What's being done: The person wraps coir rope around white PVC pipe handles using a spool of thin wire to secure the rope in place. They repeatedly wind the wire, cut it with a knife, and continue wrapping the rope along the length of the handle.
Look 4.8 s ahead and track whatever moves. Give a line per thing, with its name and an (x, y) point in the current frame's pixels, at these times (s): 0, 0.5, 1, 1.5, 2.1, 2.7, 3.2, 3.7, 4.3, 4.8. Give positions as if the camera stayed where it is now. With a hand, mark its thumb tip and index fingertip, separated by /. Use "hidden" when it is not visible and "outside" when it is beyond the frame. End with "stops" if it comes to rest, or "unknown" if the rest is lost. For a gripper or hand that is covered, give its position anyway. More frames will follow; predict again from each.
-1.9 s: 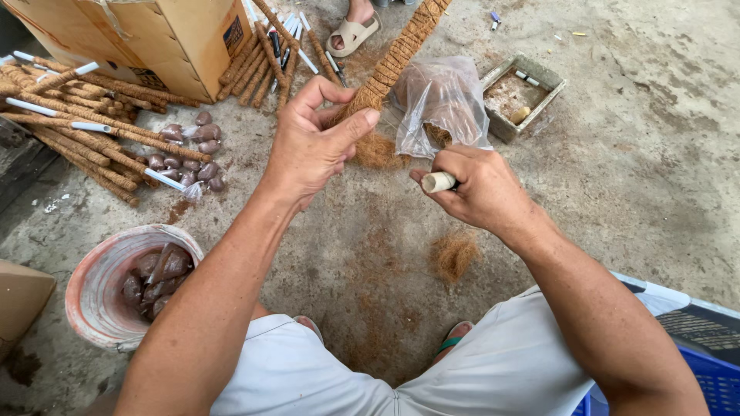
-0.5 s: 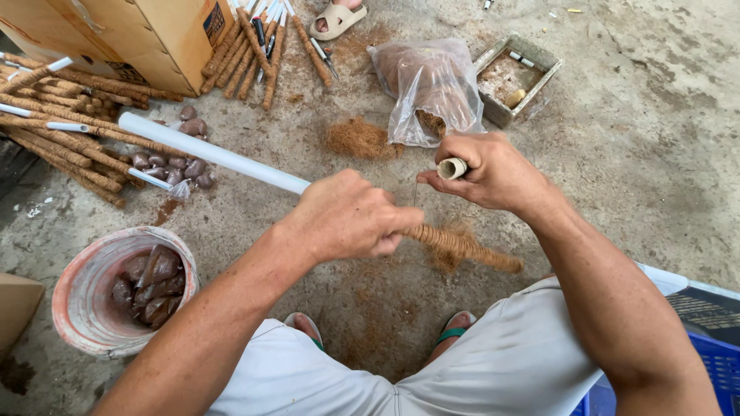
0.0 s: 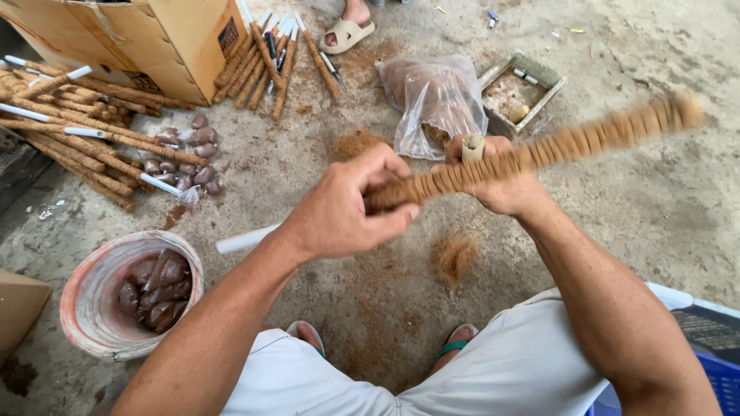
coir-wrapped white PVC pipe: (399, 194) (378, 132) (361, 140) (374, 187) (375, 149) (382, 129) hidden hidden (333, 131) (374, 127)
tube spool of thin black wire: (472, 153) (449, 188) (409, 232) (427, 233) (442, 234) (436, 121) hidden hidden (377, 122) (443, 129)
left hand: (412, 210)/(405, 188) (381, 150)/(372, 136) (368, 150)/(350, 130) (385, 181)/(379, 184) (386, 156)/(378, 126) (392, 139)/(374, 122) (33, 104)/outside outside (308, 155)/(329, 133) (351, 142)/(375, 145)
right hand: (433, 171)/(458, 174) (409, 194)/(433, 200) (410, 230)/(415, 221) (414, 205)/(428, 211) (416, 206)/(435, 215) (397, 113)/(397, 122) unknown

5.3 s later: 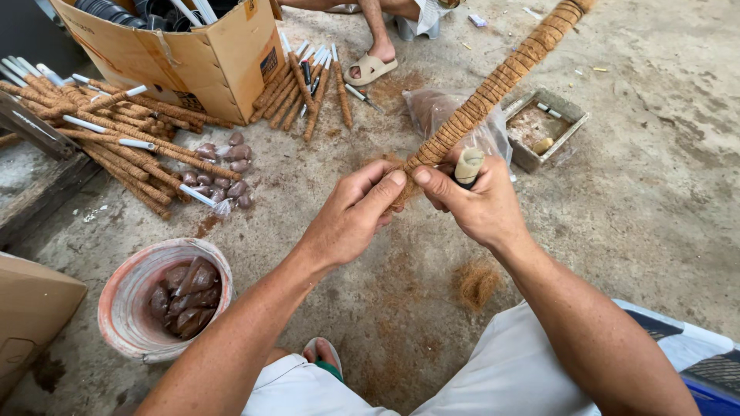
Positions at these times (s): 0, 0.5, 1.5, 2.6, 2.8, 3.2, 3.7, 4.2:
coir-wrapped white PVC pipe: (424, 158) (403, 164) (362, 165) (399, 255) (414, 259) (395, 192) (330, 153) (341, 163)
tube spool of thin black wire: (466, 173) (447, 186) (401, 255) (465, 212) (473, 213) (453, 199) (427, 249) (431, 279)
left hand: (399, 175)/(409, 191) (394, 179)/(396, 198) (365, 178)/(353, 163) (411, 280)/(408, 254) (412, 284)/(414, 259) (400, 217)/(395, 214) (341, 166)/(325, 164) (347, 174)/(335, 172)
right hand: (420, 175)/(424, 181) (396, 197)/(423, 192) (379, 249)/(403, 243) (433, 243)/(460, 229) (441, 244)/(466, 238) (421, 211)/(421, 211) (391, 252)/(421, 255) (408, 272)/(423, 268)

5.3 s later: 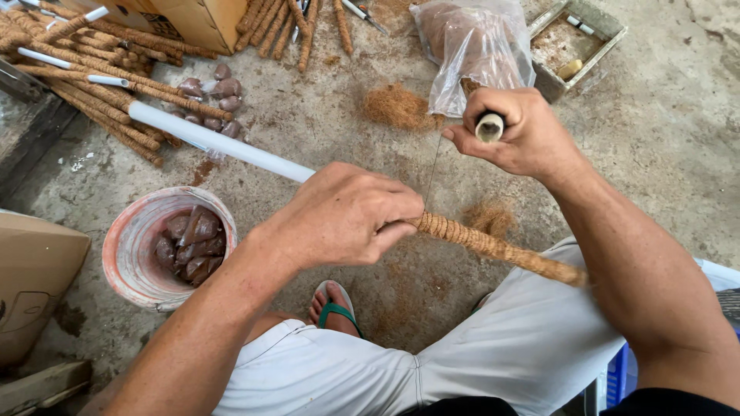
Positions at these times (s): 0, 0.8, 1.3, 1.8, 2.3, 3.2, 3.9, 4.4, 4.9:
coir-wrapped white PVC pipe: (399, 215) (364, 115) (349, 112) (340, 105) (368, 181) (343, 106) (344, 124) (387, 224) (383, 146)
tube spool of thin black wire: (489, 126) (448, 134) (432, 200) (416, 254) (477, 182) (454, 143) (428, 260) (485, 151) (459, 127)
left hand: (404, 228)/(390, 225) (365, 139)/(354, 123) (354, 124)/(341, 118) (339, 121)/(334, 126) (378, 187)/(401, 190) (344, 125)/(329, 118) (341, 132)/(335, 141) (395, 234)/(394, 235) (373, 171)/(365, 159)
right hand: (449, 137)/(476, 137) (415, 144)/(432, 160) (400, 198)/(428, 201) (388, 245)/(412, 240) (432, 155)/(460, 165) (411, 159)/(434, 171) (407, 233)/(426, 232) (435, 146)/(470, 146) (420, 143)/(438, 142)

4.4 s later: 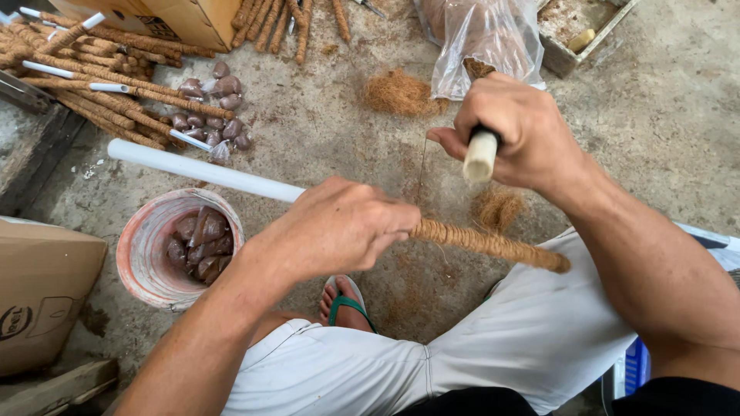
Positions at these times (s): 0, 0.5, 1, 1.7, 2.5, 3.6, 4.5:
coir-wrapped white PVC pipe: (387, 221) (376, 143) (323, 95) (352, 166) (367, 126) (353, 160) (354, 111)
tube spool of thin black wire: (483, 141) (458, 117) (433, 212) (453, 233) (446, 123) (458, 239) (441, 134)
left hand: (395, 230)/(395, 231) (368, 169)/(359, 157) (320, 114)/(303, 107) (358, 165)/(365, 173) (359, 161)/(348, 148) (364, 156)/(373, 164) (344, 137)/(336, 127)
right hand: (433, 138)/(468, 137) (418, 135)/(437, 133) (390, 223)/(421, 220) (408, 183)/(446, 201) (413, 144)/(418, 145) (414, 185)/(447, 205) (405, 147)/(428, 163)

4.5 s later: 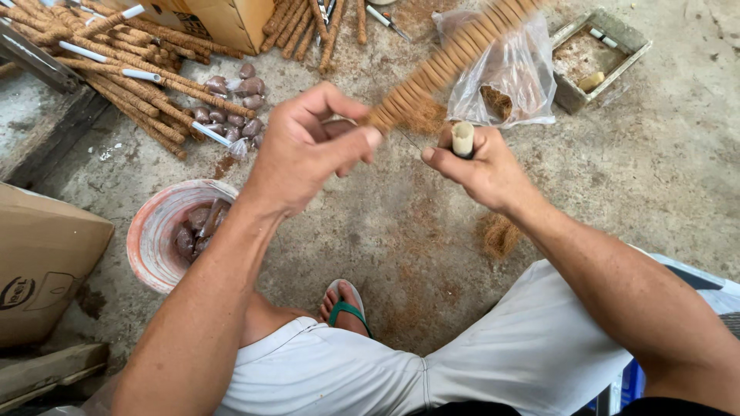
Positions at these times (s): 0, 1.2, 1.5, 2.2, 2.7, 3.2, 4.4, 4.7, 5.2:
coir-wrapped white PVC pipe: (385, 114) (373, 144) (401, 204) (379, 119) (361, 99) (374, 133) (370, 105) (392, 122) (380, 178)
tube spool of thin black wire: (462, 144) (467, 220) (490, 151) (452, 144) (430, 239) (441, 261) (468, 166) (438, 217) (450, 221)
left hand: (373, 138)/(367, 128) (377, 147)/(384, 153) (400, 216)/(401, 219) (370, 145)/(361, 129) (358, 125)/(349, 118) (367, 147)/(370, 152) (366, 124)/(358, 113) (382, 140)/(379, 133) (388, 182)/(400, 183)
right hand: (426, 154)/(447, 171) (434, 179)/(463, 201) (450, 140)/(479, 151) (415, 154)/(433, 172) (393, 236)/(421, 236) (422, 223)/(443, 228) (421, 179)/(443, 189) (411, 221)/(432, 216) (429, 207)/(447, 205)

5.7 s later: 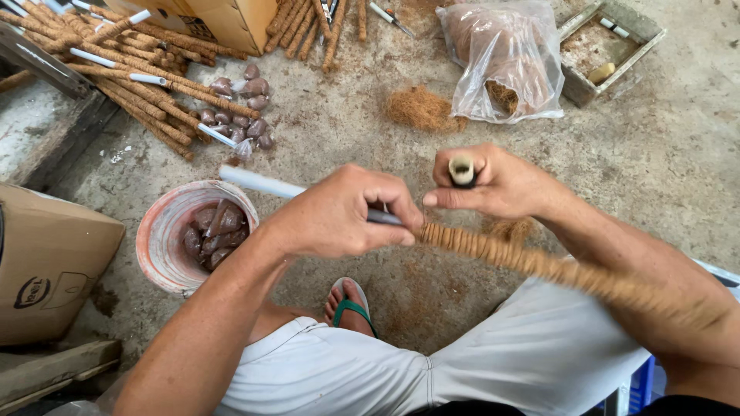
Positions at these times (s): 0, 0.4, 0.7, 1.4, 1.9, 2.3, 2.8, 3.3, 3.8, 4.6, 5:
coir-wrapped white PVC pipe: (430, 233) (466, 195) (463, 197) (404, 134) (288, 84) (274, 83) (259, 75) (270, 79) (254, 80) (308, 98) (335, 129)
tube spool of thin black wire: (461, 173) (466, 119) (449, 123) (413, 112) (385, 103) (386, 99) (390, 118) (400, 105) (455, 68) (397, 71) (386, 77)
left hand: (410, 240)/(410, 229) (441, 210)/(452, 183) (434, 213)/(458, 164) (381, 151)/(380, 73) (279, 103)/(264, 35) (263, 100)/(247, 37) (250, 93)/(221, 37) (268, 100)/(220, 43) (246, 93)/(218, 49) (315, 118)/(257, 45) (348, 146)/(316, 61)
right hand: (431, 202)/(458, 193) (425, 147)/(446, 122) (412, 150)/(431, 124) (410, 99)/(413, 84) (358, 98)/(360, 107) (346, 99)/(377, 83) (352, 122)/(374, 140) (403, 113)/(381, 101) (474, 63)/(443, 69) (395, 74)/(392, 51) (370, 85)/(373, 69)

